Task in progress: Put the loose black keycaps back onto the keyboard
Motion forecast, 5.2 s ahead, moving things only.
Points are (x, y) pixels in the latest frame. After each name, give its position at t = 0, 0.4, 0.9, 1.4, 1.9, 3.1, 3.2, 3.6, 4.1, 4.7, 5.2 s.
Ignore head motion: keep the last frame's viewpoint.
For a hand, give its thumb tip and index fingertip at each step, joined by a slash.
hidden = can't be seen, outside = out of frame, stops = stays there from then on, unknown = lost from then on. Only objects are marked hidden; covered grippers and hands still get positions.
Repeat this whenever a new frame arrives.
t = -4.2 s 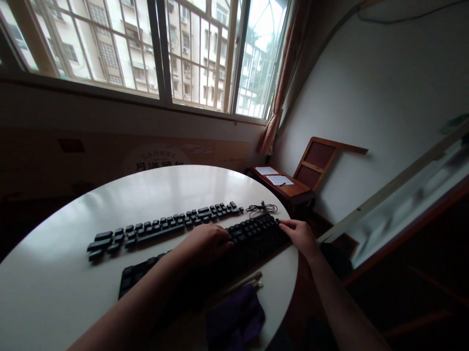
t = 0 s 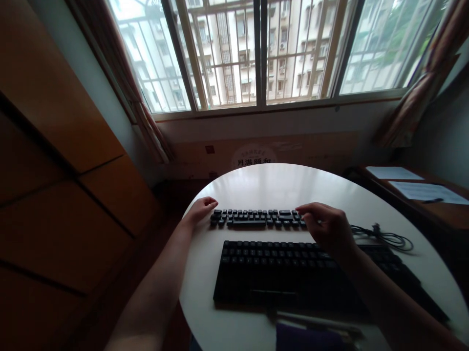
wide black keycap: (218, 212) (217, 212) (219, 212) (216, 208) (217, 257) (229, 274) (229, 274) (228, 271) stops
left hand: (219, 204)/(217, 205) (220, 208)/(219, 209) (219, 209)/(217, 207) (218, 204)/(215, 205) (213, 249)/(215, 247) (223, 271)/(225, 268) (223, 271)/(227, 268) (222, 271)/(226, 267) (221, 271)/(224, 267) (222, 276)/(229, 270) (210, 277)/(227, 270)

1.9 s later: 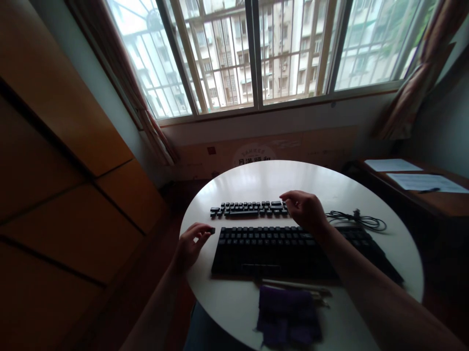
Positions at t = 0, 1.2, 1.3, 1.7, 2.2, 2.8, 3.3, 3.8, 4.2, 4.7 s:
wide black keycap: (210, 233) (220, 248) stops
left hand: (210, 233)/(212, 232) (218, 250)/(220, 248) (218, 250)/(221, 248) (218, 251)/(221, 247) (217, 250)/(219, 247) (217, 254)/(224, 250) (208, 255)/(223, 250) (210, 248)/(214, 242) (223, 246)/(221, 230) (217, 197)/(215, 195)

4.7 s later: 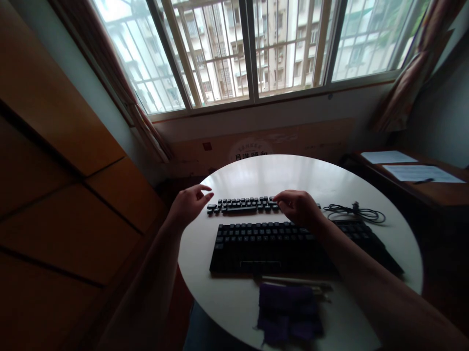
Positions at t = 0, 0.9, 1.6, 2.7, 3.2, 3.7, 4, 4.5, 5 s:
small black keycap: (220, 201) (220, 201) (218, 201) (245, 210) (224, 242) (224, 246) stops
left hand: (213, 194)/(210, 192) (220, 199)/(220, 197) (219, 201)/(221, 200) (248, 215)/(246, 209) (210, 178)/(211, 182) (212, 181)/(212, 185) (212, 181)/(213, 185) (218, 186)/(219, 190) (225, 200)/(226, 199)
right hand: (280, 203)/(273, 203) (274, 213)/(267, 217) (273, 215)/(265, 217) (251, 217)/(248, 215) (231, 247)/(226, 245) (226, 250)/(226, 252) (228, 250)/(228, 254) (229, 255)/(228, 252) (231, 261)/(224, 247)

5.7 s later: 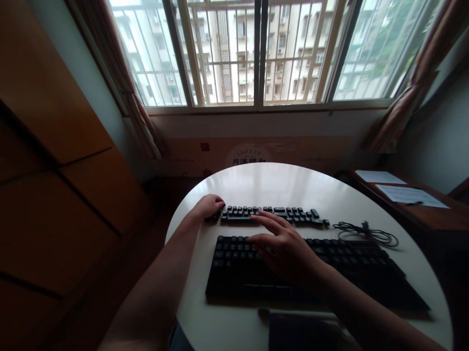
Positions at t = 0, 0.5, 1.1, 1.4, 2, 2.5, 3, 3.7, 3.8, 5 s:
small black keycap: (223, 207) (261, 209) (268, 219) (246, 254) (237, 264) stops
left hand: (223, 204)/(224, 207) (261, 213)/(261, 210) (271, 224)/(269, 220) (244, 192)/(245, 199) (219, 180)/(224, 190) (218, 180)/(224, 190) (220, 182)/(224, 192) (225, 194)/(227, 197) (229, 200)/(229, 201) (229, 204)/(230, 205)
right hand: (259, 245)/(249, 243) (267, 225)/(262, 214) (270, 226)/(271, 224) (252, 257)/(246, 250) (237, 267)/(241, 271) (238, 267)/(241, 272) (251, 267)/(239, 266) (255, 267)/(236, 268) (255, 256)/(243, 258) (260, 246)/(250, 247)

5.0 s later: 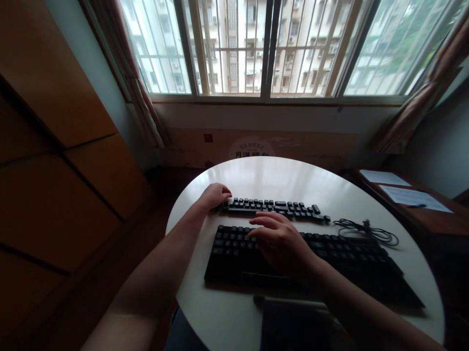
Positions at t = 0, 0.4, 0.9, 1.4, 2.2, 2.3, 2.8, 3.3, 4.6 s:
small black keycap: (229, 199) (260, 196) (269, 207) (244, 249) (242, 254) (242, 254) (242, 253) (242, 254) hidden
left hand: (231, 195)/(231, 196) (261, 198)/(260, 194) (271, 218)/(269, 206) (242, 177)/(239, 186) (238, 180)/(238, 176) (239, 181)/(239, 175) (237, 182)/(238, 173) (237, 181)/(238, 173) (226, 181)/(229, 184)
right hand: (260, 237)/(250, 237) (274, 217)/(264, 212) (271, 217)/(268, 215) (249, 254)/(244, 255) (246, 257)/(242, 259) (246, 256)/(244, 260) (249, 257)/(242, 255) (247, 257)/(242, 257) (259, 261)/(240, 263)

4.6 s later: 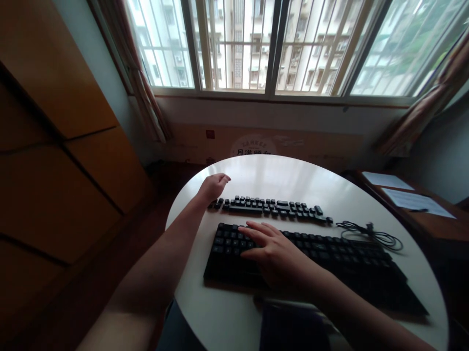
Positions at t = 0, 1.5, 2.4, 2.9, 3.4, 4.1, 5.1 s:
small black keycap: (237, 198) (237, 198) (236, 196) (273, 206) (273, 210) (262, 228) (253, 253)
left hand: (228, 178)/(231, 181) (236, 194)/(235, 196) (235, 193)/(235, 194) (271, 210)/(270, 207) (275, 216)/(273, 213) (261, 184)/(255, 191) (237, 171)/(237, 178)
right hand: (260, 261)/(240, 261) (266, 239)/(254, 243) (271, 232)/(259, 234) (277, 214)/(273, 204) (276, 217)/(273, 216) (266, 237)/(257, 227) (256, 259)/(254, 260)

